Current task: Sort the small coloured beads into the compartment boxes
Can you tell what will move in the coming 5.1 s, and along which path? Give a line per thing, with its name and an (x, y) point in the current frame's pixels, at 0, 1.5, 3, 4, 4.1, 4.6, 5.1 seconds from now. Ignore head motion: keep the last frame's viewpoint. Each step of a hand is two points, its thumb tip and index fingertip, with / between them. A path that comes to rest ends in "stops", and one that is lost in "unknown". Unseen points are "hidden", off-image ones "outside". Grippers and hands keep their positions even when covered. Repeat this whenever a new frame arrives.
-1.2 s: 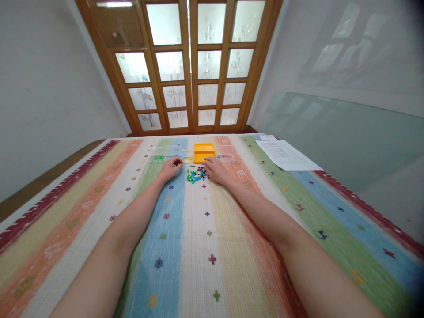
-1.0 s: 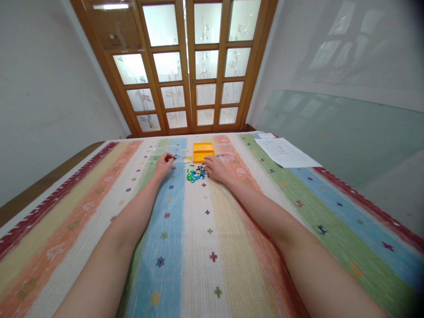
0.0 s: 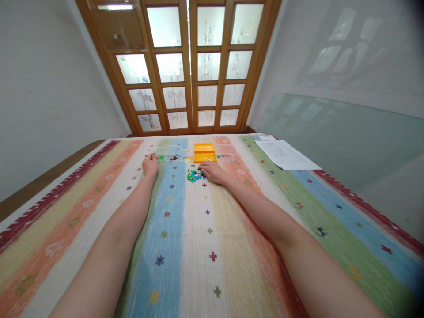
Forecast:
left hand: (157, 159)/(159, 154) (188, 168)/(193, 168) (191, 170)/(195, 168) (193, 172)/(198, 169) stops
right hand: (201, 169)/(197, 170) (201, 167)/(196, 166) (200, 167)/(198, 170) (208, 162)/(205, 162) stops

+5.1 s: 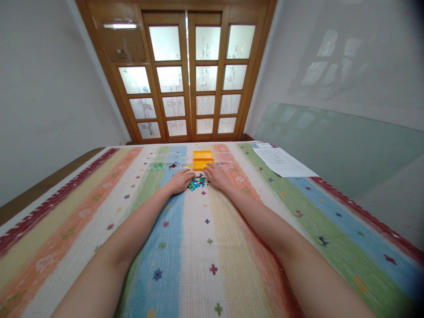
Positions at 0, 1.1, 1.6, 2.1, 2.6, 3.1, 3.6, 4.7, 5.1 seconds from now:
left hand: (193, 180)/(199, 178) (171, 164)/(177, 160) (167, 165)/(171, 159) (172, 165)/(174, 160) (188, 176)/(192, 176) (190, 180)/(194, 179) (178, 167)/(182, 165) (165, 165)/(168, 163) (185, 178)/(186, 178)
right hand: (206, 171)/(204, 170) (205, 171)/(204, 171) (205, 172)/(204, 171) (196, 180)/(191, 177) (197, 177)/(194, 176) stops

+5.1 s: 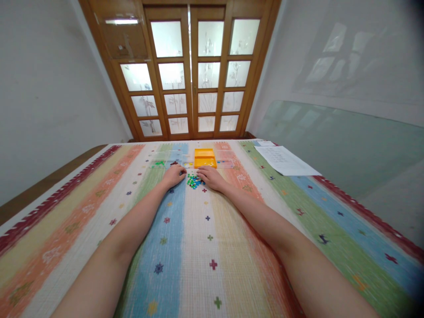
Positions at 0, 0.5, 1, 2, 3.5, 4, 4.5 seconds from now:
right hand: (198, 174)/(195, 174) (198, 174)/(195, 173) (199, 174)/(197, 177) (198, 176)/(195, 177) (205, 168)/(201, 167) (213, 160)/(209, 159) (210, 163)/(208, 159)

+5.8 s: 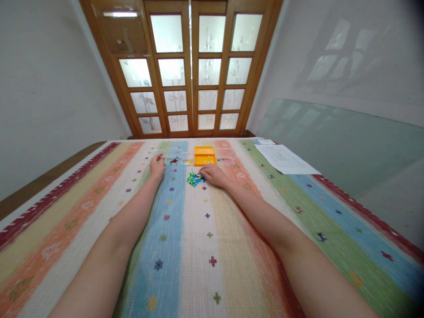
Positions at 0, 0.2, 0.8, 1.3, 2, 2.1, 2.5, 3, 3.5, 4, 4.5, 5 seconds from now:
left hand: (164, 160)/(165, 154) (177, 163)/(181, 162) (197, 177)/(203, 174) (196, 174)/(200, 174) (179, 164)/(182, 164) (180, 166)/(183, 166) (180, 168)/(181, 169) (173, 161)/(174, 160) (181, 167)/(183, 166) (187, 173)/(188, 174) (187, 169)/(189, 169) (190, 171)/(194, 166)

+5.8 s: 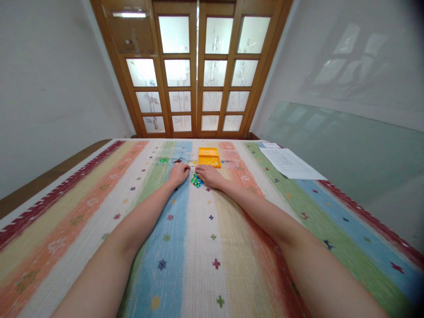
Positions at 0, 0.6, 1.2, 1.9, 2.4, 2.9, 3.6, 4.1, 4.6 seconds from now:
small green bead: hidden hidden (186, 167) (161, 158) (163, 160) hidden hidden hidden hidden
left hand: (188, 170)/(190, 170) (191, 173)/(192, 173) (188, 169)/(189, 169) (162, 156)/(162, 156) (162, 158)/(159, 153) (165, 160)/(165, 154) (182, 165)/(185, 162) (193, 173)/(197, 172) (193, 174)/(197, 174)
right hand: (197, 175)/(194, 173) (197, 174)/(195, 173) (214, 160)/(211, 162) (200, 175)/(198, 175) (198, 174)/(197, 175) (199, 173)/(197, 175) (207, 165)/(204, 164) (206, 168)/(204, 170) (201, 173)/(200, 175)

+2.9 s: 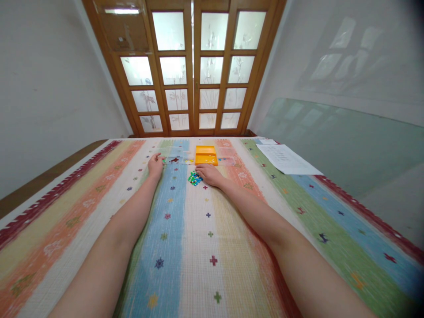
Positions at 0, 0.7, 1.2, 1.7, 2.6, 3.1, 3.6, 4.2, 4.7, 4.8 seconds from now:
small green bead: hidden hidden hidden hidden (191, 173) (181, 162) (159, 159) hidden hidden hidden
left hand: (161, 160)/(161, 153) (179, 164)/(182, 160) (190, 171)/(194, 171) (190, 173)/(194, 172) (192, 172)/(196, 174) (181, 161)/(186, 161) (157, 156)/(159, 154) (184, 168)/(187, 167) (189, 173)/(191, 173) (188, 172)/(190, 173)
right hand: (196, 171)/(195, 173) (204, 163)/(201, 162) (203, 166)/(201, 168) (198, 171)/(197, 173) (208, 162)/(205, 158) (209, 162)/(206, 160) (207, 163)/(205, 161) (199, 173)/(196, 173) (198, 174)/(194, 173) (197, 175)/(192, 173)

